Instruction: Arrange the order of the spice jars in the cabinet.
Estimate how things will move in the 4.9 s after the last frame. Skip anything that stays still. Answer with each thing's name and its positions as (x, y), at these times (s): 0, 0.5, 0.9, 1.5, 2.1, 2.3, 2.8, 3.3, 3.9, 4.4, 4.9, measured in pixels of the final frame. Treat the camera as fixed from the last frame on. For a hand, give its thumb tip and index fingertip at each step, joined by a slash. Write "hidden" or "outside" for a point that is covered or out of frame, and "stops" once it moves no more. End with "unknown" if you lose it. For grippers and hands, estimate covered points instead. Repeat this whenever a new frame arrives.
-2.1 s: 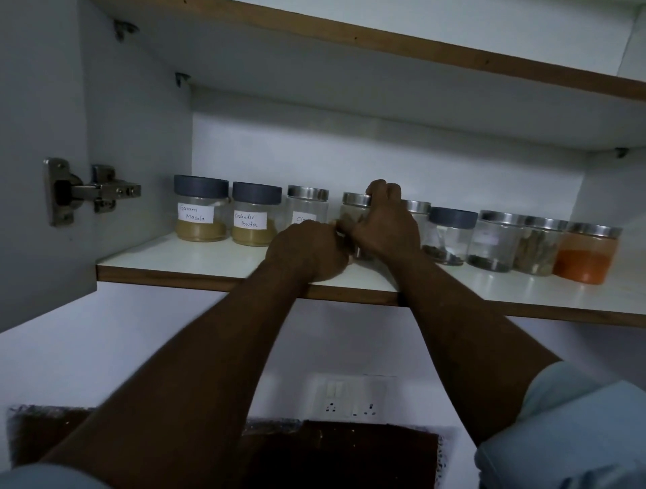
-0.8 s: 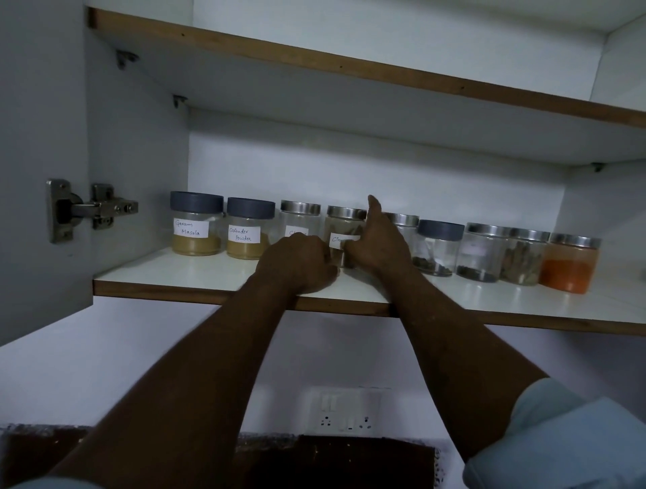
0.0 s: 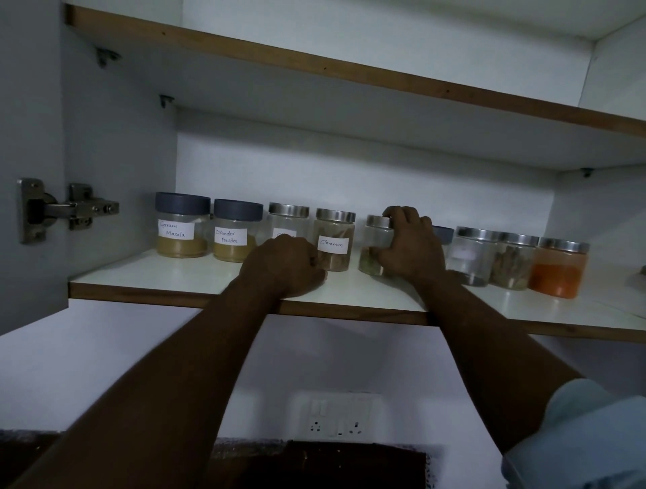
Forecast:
grey-lidded black pepper jar: (439, 250) (439, 250) (439, 250) (439, 250) (439, 250) (439, 250) (447, 254) (451, 254) (439, 253) (434, 252) (424, 250)
left hand: (325, 270)/(311, 270) (332, 271)/(318, 273) (335, 274)/(318, 273) (335, 274)/(318, 275) (332, 270)/(317, 275) (332, 269)/(314, 275) (343, 261)/(338, 244) (394, 248)/(390, 200) (389, 235)/(384, 207) (426, 283)/(415, 285) (429, 282)/(419, 283)
right hand: (367, 250)/(386, 216) (367, 252)/(388, 218) (370, 247)/(388, 217) (370, 254)/(391, 213) (387, 234)/(417, 199) (420, 237)/(442, 214) (419, 257)/(439, 233) (413, 252)/(443, 224) (411, 254)/(429, 229) (422, 253)/(431, 230) (424, 260)/(430, 230)

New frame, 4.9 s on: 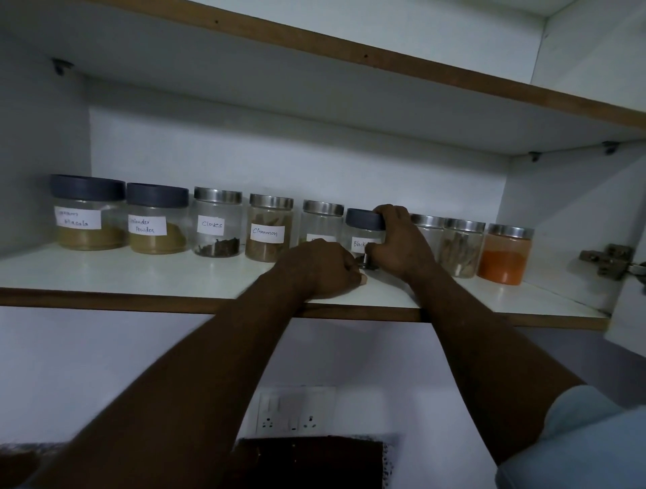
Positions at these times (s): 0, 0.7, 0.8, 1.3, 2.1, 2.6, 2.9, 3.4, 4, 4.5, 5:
steel-lidded black pepper jar: (428, 240) (428, 240) (428, 240) (428, 240) (416, 244) stops
left hand: (365, 272)/(358, 273) (366, 273)/(356, 269) (365, 274)/(355, 269) (364, 274)/(356, 272) (401, 275)/(389, 272) (401, 275)/(388, 271) (409, 277)/(392, 268) (408, 277)/(390, 268) (409, 277)/(390, 269) (407, 280)/(391, 282) (409, 280)/(389, 281)
right hand: (367, 248)/(374, 216) (353, 249)/(372, 206) (354, 255)/(371, 210) (358, 252)/(373, 205) (404, 244)/(432, 215) (403, 246)/(429, 216) (407, 243)/(433, 220) (403, 249)/(433, 212) (408, 251)/(436, 210) (447, 239)/(472, 216) (453, 244)/(466, 222)

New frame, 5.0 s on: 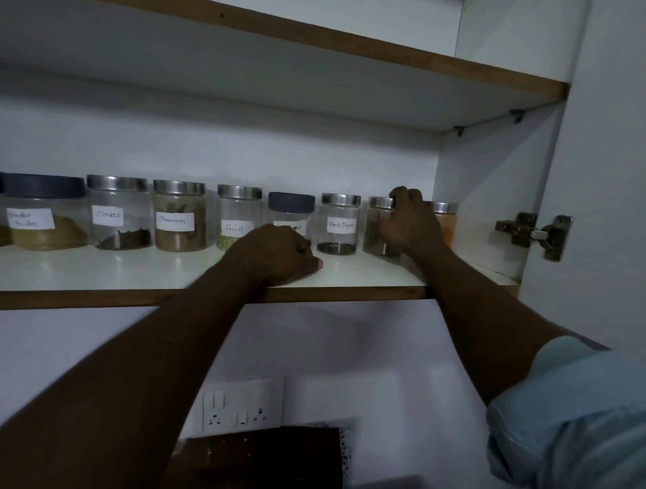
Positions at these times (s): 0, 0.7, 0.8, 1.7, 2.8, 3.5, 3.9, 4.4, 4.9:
jar of orange powder: (443, 227) (443, 227) (443, 227) (443, 227) (432, 232) (431, 231) (426, 230) (423, 229) (418, 235)
left hand: (322, 260)/(307, 264) (322, 258)/(322, 257) (324, 259)/(328, 257) (400, 264)/(367, 255) (398, 266)/(363, 261) stops
right hand: (377, 222)/(392, 200) (372, 222)/(393, 197) (376, 221)/(393, 196) (388, 224)/(390, 200) (407, 223)/(442, 201) (425, 217)/(436, 202) (426, 217)/(434, 197) (432, 218)/(432, 196) (375, 212)/(386, 187)

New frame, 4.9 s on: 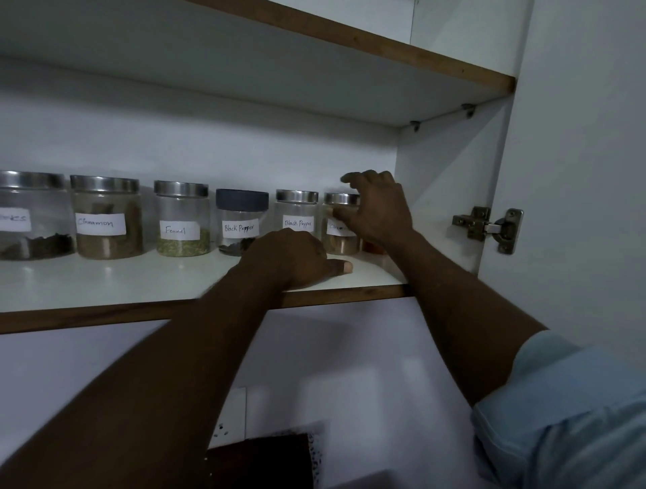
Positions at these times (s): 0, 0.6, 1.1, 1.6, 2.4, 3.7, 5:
grey-lidded black pepper jar: (241, 222) (241, 222) (241, 222) (241, 222) (241, 222) (240, 221) (255, 219)
left hand: (354, 264)/(322, 265) (353, 263)/(322, 268) (353, 263)/(320, 267) (352, 262)/(321, 267) (349, 262)/(316, 267) (250, 260)/(232, 256) (171, 259)/(159, 260)
right hand: (333, 209)/(345, 183) (342, 214)/(341, 192) (376, 217)/(376, 197) (372, 207)/(378, 183) (339, 209)/(343, 181) (231, 218)/(243, 184) (162, 222)/(166, 171)

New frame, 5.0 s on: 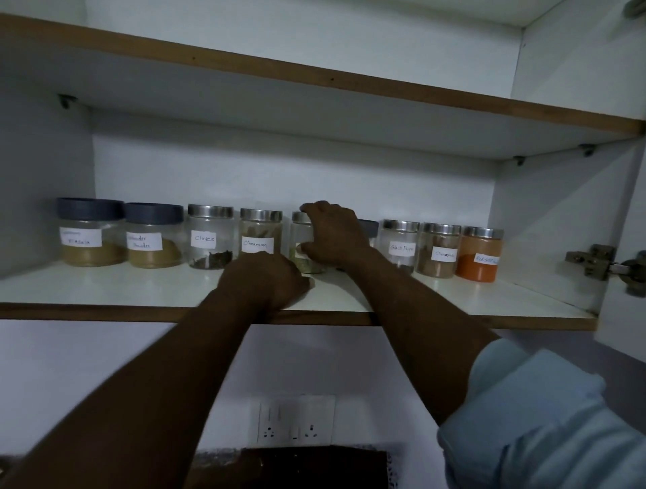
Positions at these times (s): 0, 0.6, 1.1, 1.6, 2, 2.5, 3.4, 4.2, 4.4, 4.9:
left hand: (315, 277)/(297, 276) (295, 278)/(275, 276) (251, 273)/(239, 275) (218, 273)/(204, 273) (194, 271)/(184, 267) (146, 269)/(134, 269) (78, 265)/(69, 263) (73, 262)/(75, 256) (61, 256)/(61, 264) (2, 291)/(25, 300)
right hand: (299, 246)/(303, 205) (288, 230)/(301, 193) (252, 238)/(261, 206) (209, 217)/(228, 185) (200, 236)/(207, 199) (192, 229)/(203, 190) (108, 211)/(127, 181) (65, 229)/(88, 187) (57, 230)/(76, 203) (40, 367)/(88, 297)

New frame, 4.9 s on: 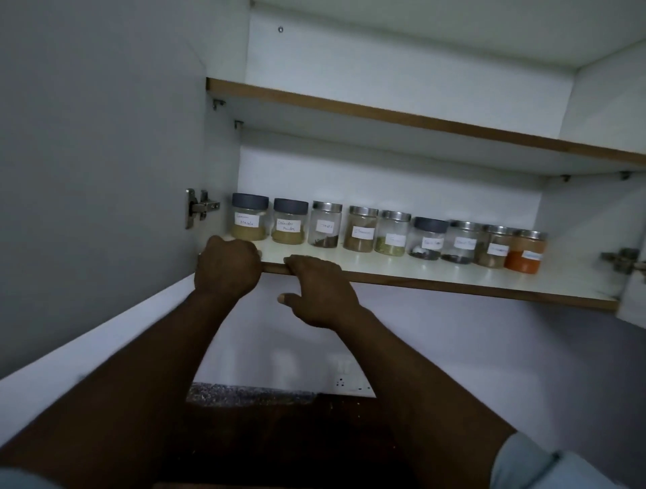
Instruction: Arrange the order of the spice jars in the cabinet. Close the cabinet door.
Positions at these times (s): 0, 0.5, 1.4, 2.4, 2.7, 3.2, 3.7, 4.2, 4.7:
wood-grain cabinet door with white inside: (101, 151) (101, 151) hidden (398, 95) (376, 130) (343, 140) (334, 149) (360, 152) (360, 152)
left hand: (248, 252)/(249, 259) (191, 352)/(200, 332) unknown
right hand: (279, 296)/(289, 260) (215, 350)/(212, 312) unknown

